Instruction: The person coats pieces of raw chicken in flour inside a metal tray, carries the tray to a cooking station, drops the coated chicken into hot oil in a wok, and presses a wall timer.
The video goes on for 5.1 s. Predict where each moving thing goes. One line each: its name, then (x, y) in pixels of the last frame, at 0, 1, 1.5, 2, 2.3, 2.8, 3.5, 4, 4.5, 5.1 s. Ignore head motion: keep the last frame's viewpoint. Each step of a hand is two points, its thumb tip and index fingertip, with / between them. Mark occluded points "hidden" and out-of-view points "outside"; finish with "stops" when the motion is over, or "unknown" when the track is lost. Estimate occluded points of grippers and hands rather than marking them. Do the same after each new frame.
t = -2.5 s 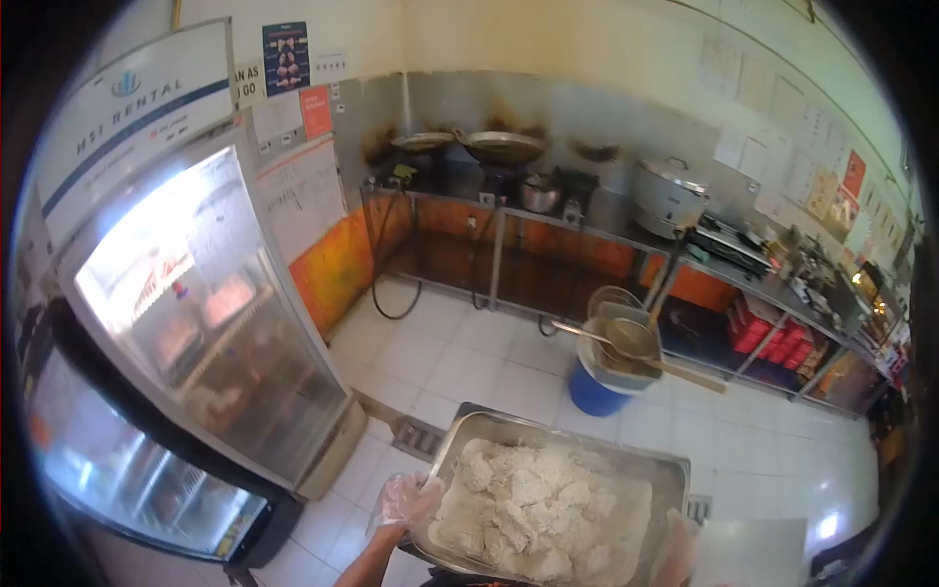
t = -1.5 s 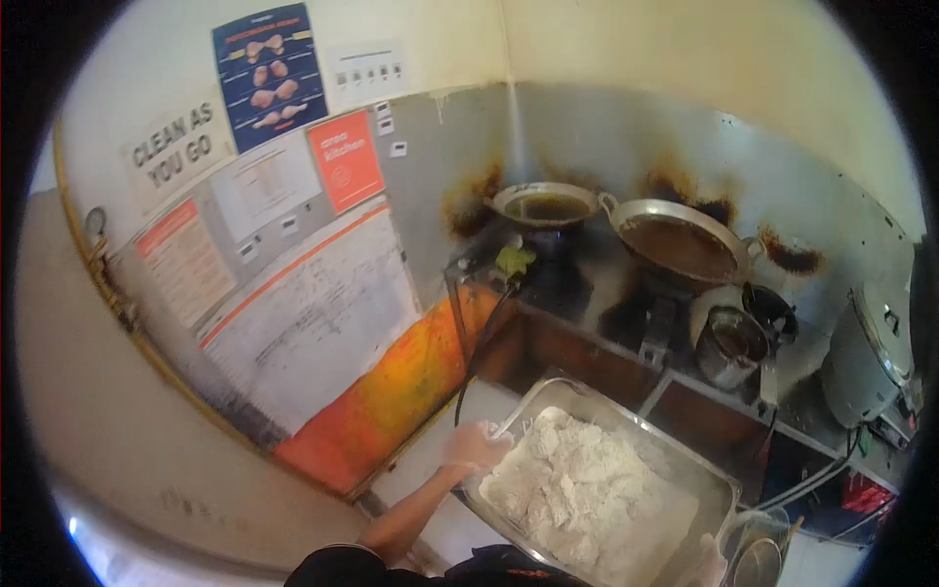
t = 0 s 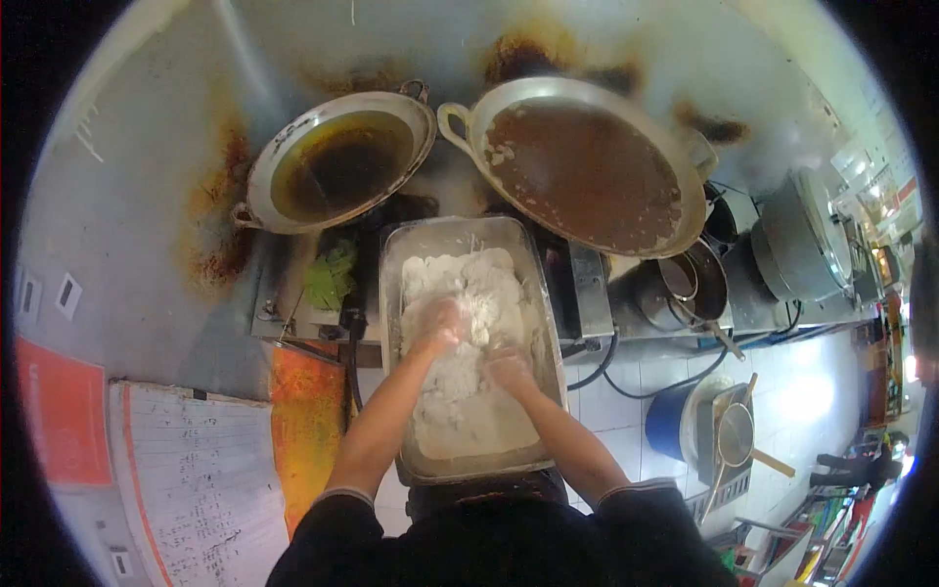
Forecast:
floured chicken piece: (502, 357) (515, 364) (506, 376) (509, 402) (506, 380) (519, 357) (594, 161) (586, 168) (586, 168) hidden
floured chicken piece: hidden (430, 392) (430, 381) (421, 397) (412, 378) (409, 364) (418, 349) (423, 364) (430, 385) (424, 374)
left hand: (460, 321)/(452, 312) (448, 394)/(432, 396) (450, 396)/(433, 383) (439, 392)/(426, 381) (430, 381)/(418, 374) (424, 367)/(417, 360) (428, 361)/(426, 356) (445, 380)/(434, 374) (458, 389)/(439, 388) (447, 378)/(431, 360)
right hand: (496, 354)/(501, 350) (502, 355)/(521, 333) (511, 382)/(510, 370) (500, 412)/(499, 403) (526, 385)/(526, 373) (525, 352)/(522, 340) (597, 137)/(601, 133) (524, 335)/(521, 313) (513, 376)/(519, 375) (487, 399)/(491, 383)

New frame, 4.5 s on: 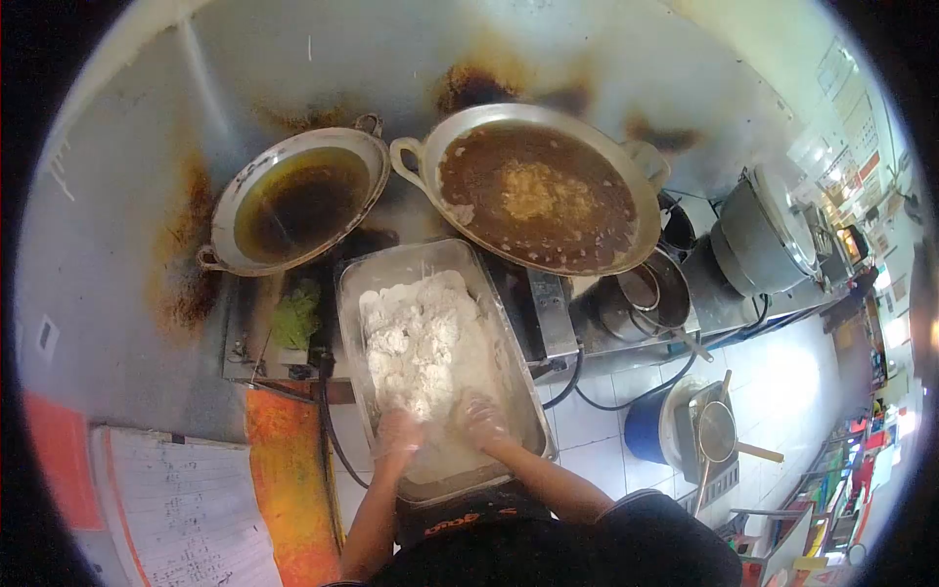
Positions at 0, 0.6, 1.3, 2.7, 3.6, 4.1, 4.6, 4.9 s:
floured chicken piece: (469, 406) (464, 415) (465, 395) (478, 415) (529, 205) hidden hidden hidden
floured chicken piece: hidden hidden hidden hidden hidden hidden (468, 370) (448, 405)
floured chicken piece: (401, 418) (394, 408) (402, 411) (402, 420) (409, 432) (412, 440) (396, 430) (420, 417)
left hand: (429, 420)/(410, 420) (416, 410)/(400, 393) (431, 416)/(405, 410) (413, 424)/(405, 417) (418, 441)/(413, 441) (426, 445)/(423, 444) (429, 423)/(419, 421) (449, 414)/(436, 408)
right hand: (482, 402)/(487, 401) (458, 427)/(460, 411) (462, 401)/(466, 396) (483, 420)/(480, 408) (538, 191)/(545, 183) (448, 345)/(449, 346) (462, 378)/(461, 367) (449, 410)/(446, 403)

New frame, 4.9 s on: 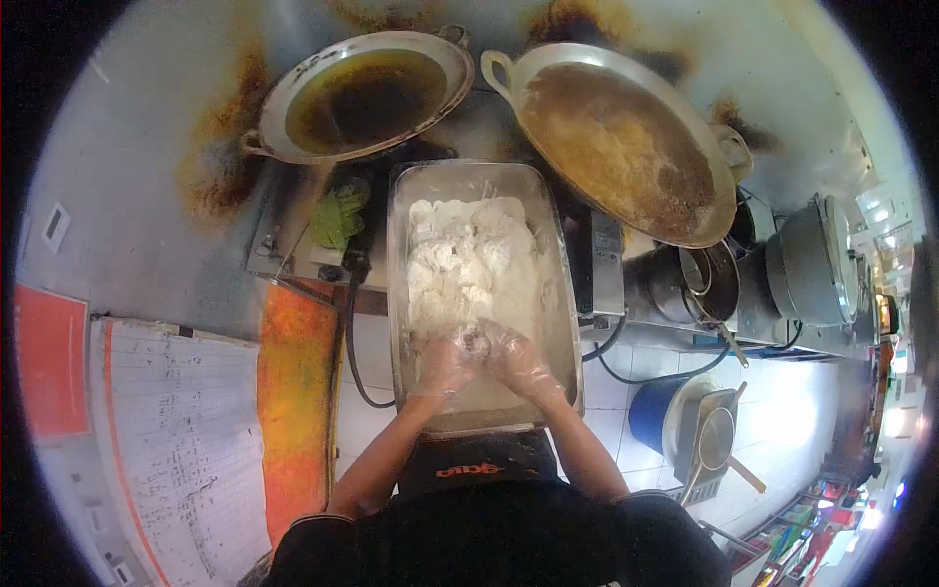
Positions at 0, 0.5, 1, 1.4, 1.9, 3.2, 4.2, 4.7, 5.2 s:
floured chicken piece: (490, 338) (518, 328) (571, 270) (695, 153) hidden hidden hidden hidden hidden
floured chicken piece: hidden hidden hidden hidden hidden (522, 321) (503, 339) (521, 338) (610, 196)
floured chicken piece: (456, 345) (429, 332) (426, 309) (426, 314) (429, 320) (446, 326) (463, 342) (440, 299) (436, 250)
left hand: (489, 347)/(475, 338) (447, 331)/(434, 320) (443, 323)/(432, 316) (428, 321)/(422, 312) (440, 333)/(435, 322) (472, 336)/(457, 324) (466, 350)/(474, 346) (457, 299)/(447, 289) (448, 268)/(438, 258)
right hand: (490, 344)/(487, 335) (518, 343)/(517, 339) (606, 265)/(608, 247) (704, 128)/(707, 125) (659, 169)/(656, 159) (525, 334)/(535, 318) (506, 351)/(510, 332) (529, 330)/(527, 319) (640, 192)/(642, 173)

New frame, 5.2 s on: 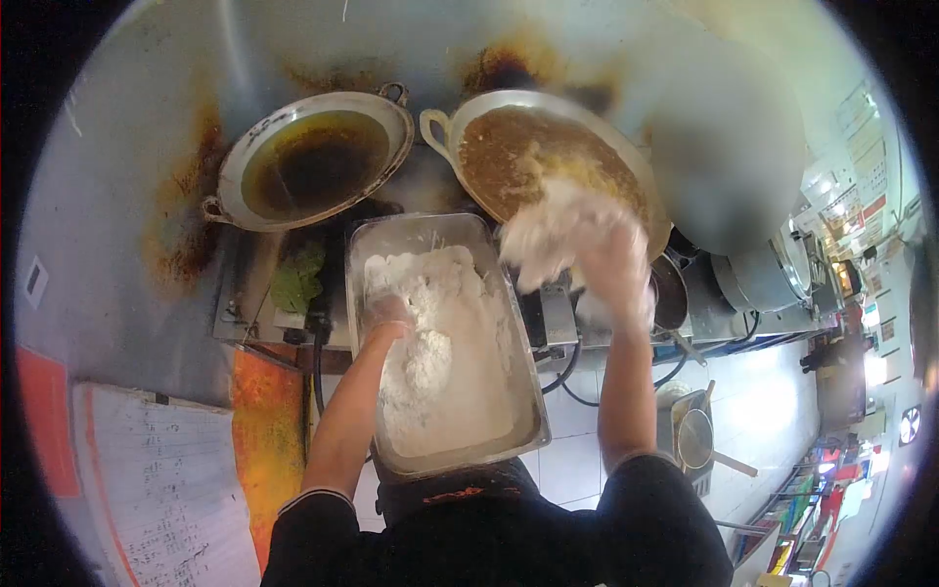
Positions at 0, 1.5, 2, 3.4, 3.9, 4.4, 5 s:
floured chicken piece: hidden (455, 346) (453, 349) (472, 377) (544, 149) (528, 142) hidden
floured chicken piece: (392, 305) (399, 359) (392, 359) (402, 368) (415, 371) (425, 382) (426, 394)
left hand: (406, 321)/(395, 313) (417, 366)/(400, 356) (400, 357)/(397, 359) (424, 364)/(411, 358) (432, 382)/(420, 363) (438, 387)/(426, 378) (444, 404)/(440, 397)
right hand: (568, 231)/(569, 214) (462, 365)/(473, 338) (461, 356)/(465, 344) (472, 381)/(471, 361) (564, 129)/(559, 119) (539, 114)/(542, 116) (410, 298)/(418, 287)

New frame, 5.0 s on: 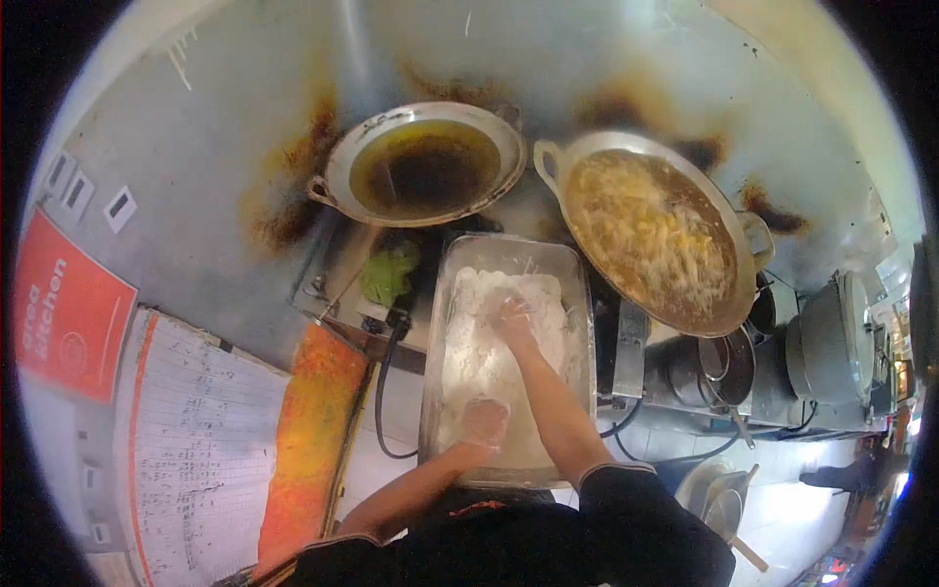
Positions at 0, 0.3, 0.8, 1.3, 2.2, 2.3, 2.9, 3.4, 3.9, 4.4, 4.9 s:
floured chicken piece: (506, 304) (503, 315) (522, 330) (501, 398) (500, 396) (503, 400) (636, 350) (728, 277) hidden hidden hidden
floured chicken piece: hidden hidden hidden hidden hidden hidden hidden hidden hidden (487, 303) (499, 348)
floured chicken piece: (486, 412) (464, 408) (455, 410) (454, 411) (477, 397) (464, 394) (480, 343) (483, 339) (481, 374) (488, 402) (478, 406)
left hand: (499, 425)/(498, 418) (477, 418)/(471, 415) (472, 421)/(462, 417) (465, 420)/(458, 415) (493, 402)/(479, 396) (480, 398)/(468, 386) (499, 358)/(486, 343) (503, 345)/(485, 329) (496, 385)/(475, 374) (507, 409)/(493, 398) (490, 415)/(481, 403)
right hand: (493, 318)/(503, 309) (496, 325)/(500, 315) (525, 349)/(532, 338) (502, 399)/(504, 389) (508, 405)/(507, 396) (519, 404)/(518, 395) (661, 355)/(661, 336) (734, 259)/(737, 257) (599, 330)/(597, 326) (489, 310)/(489, 297) (514, 345)/(514, 335)

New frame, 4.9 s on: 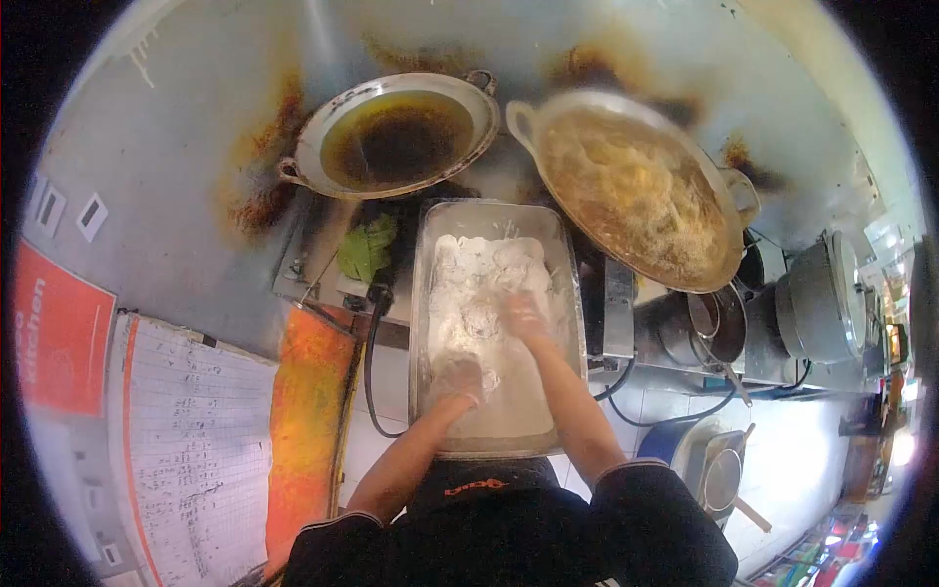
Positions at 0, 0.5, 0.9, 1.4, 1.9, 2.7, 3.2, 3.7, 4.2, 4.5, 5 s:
floured chicken piece: (484, 316) (507, 323) (534, 357) (559, 350) (650, 242) hidden hidden hidden hidden hidden hidden
floured chicken piece: (467, 376) (474, 369) (486, 368) (460, 361) (470, 354) (615, 212) (618, 204) hidden hidden hidden hidden
floured chicken piece: hidden hidden hidden hidden hidden hidden hidden (494, 280) (519, 337) (510, 328) (524, 355)
floured chicken piece: hidden hidden hidden hidden hidden hidden hidden (449, 289) (462, 323) (465, 324) (455, 346)
left hand: (479, 384)/(470, 373) (484, 379)/(478, 373) (503, 385)/(487, 369) (473, 376)/(469, 363) (476, 360)/(473, 350) (620, 188)/(614, 180) (535, 236)/(515, 209) (458, 302)/(451, 298) (476, 330)/(463, 325) (481, 332)/(464, 330) (462, 358)/(460, 349)
right hand: (499, 311)/(498, 301) (498, 326)/(507, 307) (536, 367)/(549, 340) (560, 351)/(568, 341) (658, 245)/(656, 232) (642, 405)/(651, 393) (535, 350)/(531, 331) (499, 276)/(506, 271) (509, 346)/(507, 327) (511, 326)/(514, 320) (518, 364)/(519, 347)

